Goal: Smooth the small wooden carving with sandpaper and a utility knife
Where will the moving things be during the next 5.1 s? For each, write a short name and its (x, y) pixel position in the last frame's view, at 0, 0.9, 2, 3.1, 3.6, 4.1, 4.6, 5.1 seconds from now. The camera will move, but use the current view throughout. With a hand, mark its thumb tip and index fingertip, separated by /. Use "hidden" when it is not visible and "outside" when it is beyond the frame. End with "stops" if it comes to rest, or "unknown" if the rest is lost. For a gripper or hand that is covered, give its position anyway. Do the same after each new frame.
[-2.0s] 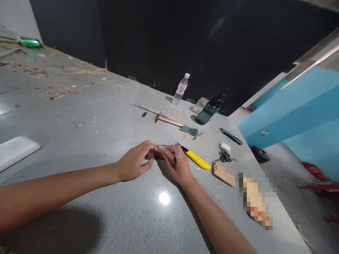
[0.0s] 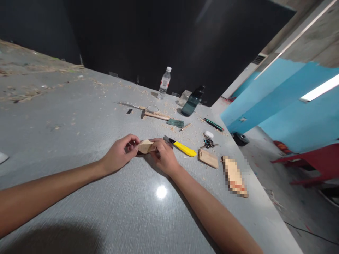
small oval wooden carving: (146, 147) (145, 151) (157, 142) (152, 147) (151, 146) (151, 152) (151, 152) (159, 143)
left hand: (138, 147)/(138, 145) (140, 147)/(141, 147) (139, 155)/(144, 155) (139, 155)/(146, 155) (139, 155)/(145, 155) (139, 156)/(145, 157) (139, 156)/(147, 153) (140, 155)/(149, 154)
right hand: (152, 150)/(150, 149) (148, 151)/(146, 144) (155, 145)/(154, 142) (151, 149)/(147, 143) (152, 152)/(152, 143) (245, 193)/(245, 186) (190, 175)/(187, 166) (157, 146)/(157, 141)

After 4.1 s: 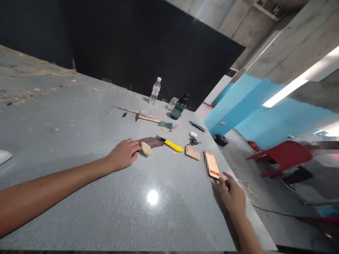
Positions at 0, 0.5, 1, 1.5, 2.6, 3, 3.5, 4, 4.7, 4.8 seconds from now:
small oval wooden carving: (146, 149) (146, 149) (153, 141) (148, 146) hidden hidden (159, 137) hidden hidden hidden
right hand: (219, 175)/(219, 172) (178, 165)/(176, 159) (151, 144)/(151, 140) (146, 146)/(146, 142) (145, 145)/(146, 142) (162, 143)/(160, 140) (156, 135)/(156, 131) (150, 146)/(149, 144) (152, 144)/(151, 142) (150, 147)/(149, 146)

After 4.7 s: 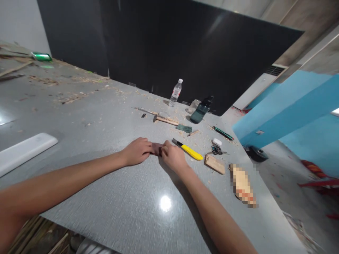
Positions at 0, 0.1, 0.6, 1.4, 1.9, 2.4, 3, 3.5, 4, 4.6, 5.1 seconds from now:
small dark blade fragment: (144, 115) (144, 115) (144, 115) (144, 115) (144, 115) (144, 115) (144, 115) hidden hidden (129, 116) (93, 140)
left hand: (149, 152)/(154, 155) (148, 152)/(153, 155) (149, 151)/(154, 153) (139, 137)/(141, 126) (127, 125)/(124, 116) (118, 121)/(119, 111) (143, 117)/(141, 113) (145, 116)/(142, 112) unknown

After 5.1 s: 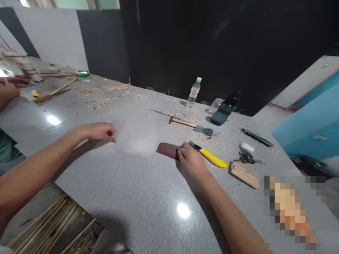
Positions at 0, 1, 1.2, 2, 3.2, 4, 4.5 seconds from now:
small dark blade fragment: (113, 140) (140, 121) (140, 121) (160, 124) (190, 134) (230, 155) (219, 149)
left hand: (111, 140)/(111, 140) (137, 123)/(137, 121) (137, 121)/(138, 120) (157, 125)/(157, 125) (190, 136)/(190, 132) (229, 156)/(226, 151) (220, 151)/(217, 146)

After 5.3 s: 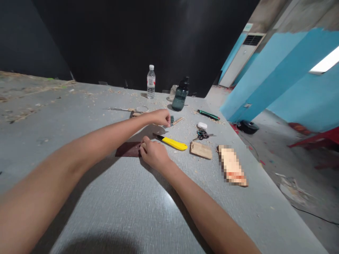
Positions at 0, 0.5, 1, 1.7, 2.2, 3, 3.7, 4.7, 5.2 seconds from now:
small dark blade fragment: (175, 133) (171, 133) (162, 128) (151, 122) (147, 124) (133, 122) (120, 121) stops
left hand: (169, 127)/(168, 125) (167, 136)/(167, 133) (153, 122)/(152, 119) (148, 123)/(148, 124) (144, 125)/(143, 124) (125, 134)/(129, 128) (108, 137)/(113, 135) (107, 139)/(111, 133) (91, 131)/(97, 132)

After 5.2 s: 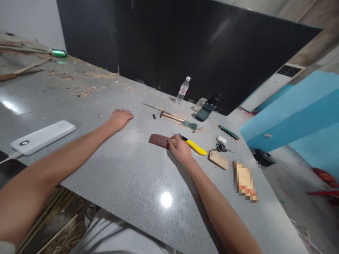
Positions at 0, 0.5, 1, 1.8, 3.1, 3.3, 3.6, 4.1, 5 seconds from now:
small oval wooden carving: (173, 143) (173, 143) (174, 143) (170, 139) (165, 141) (166, 141) (167, 141) (169, 141) (162, 143)
left hand: (132, 118)/(135, 121) (128, 105)/(129, 109) (112, 98)/(136, 108) (157, 156)/(161, 148) (157, 153)/(161, 150) (158, 151)/(162, 149) (158, 155)/(161, 150) (157, 144)/(158, 143) (161, 144)/(160, 147)
right hand: (171, 142)/(171, 141) (170, 142)/(171, 141) (171, 142)/(171, 141) (167, 139)/(168, 138) (167, 141)/(167, 140) (175, 143)/(174, 143) (178, 140)/(176, 140) (169, 134)/(166, 136) (162, 141)/(159, 138)

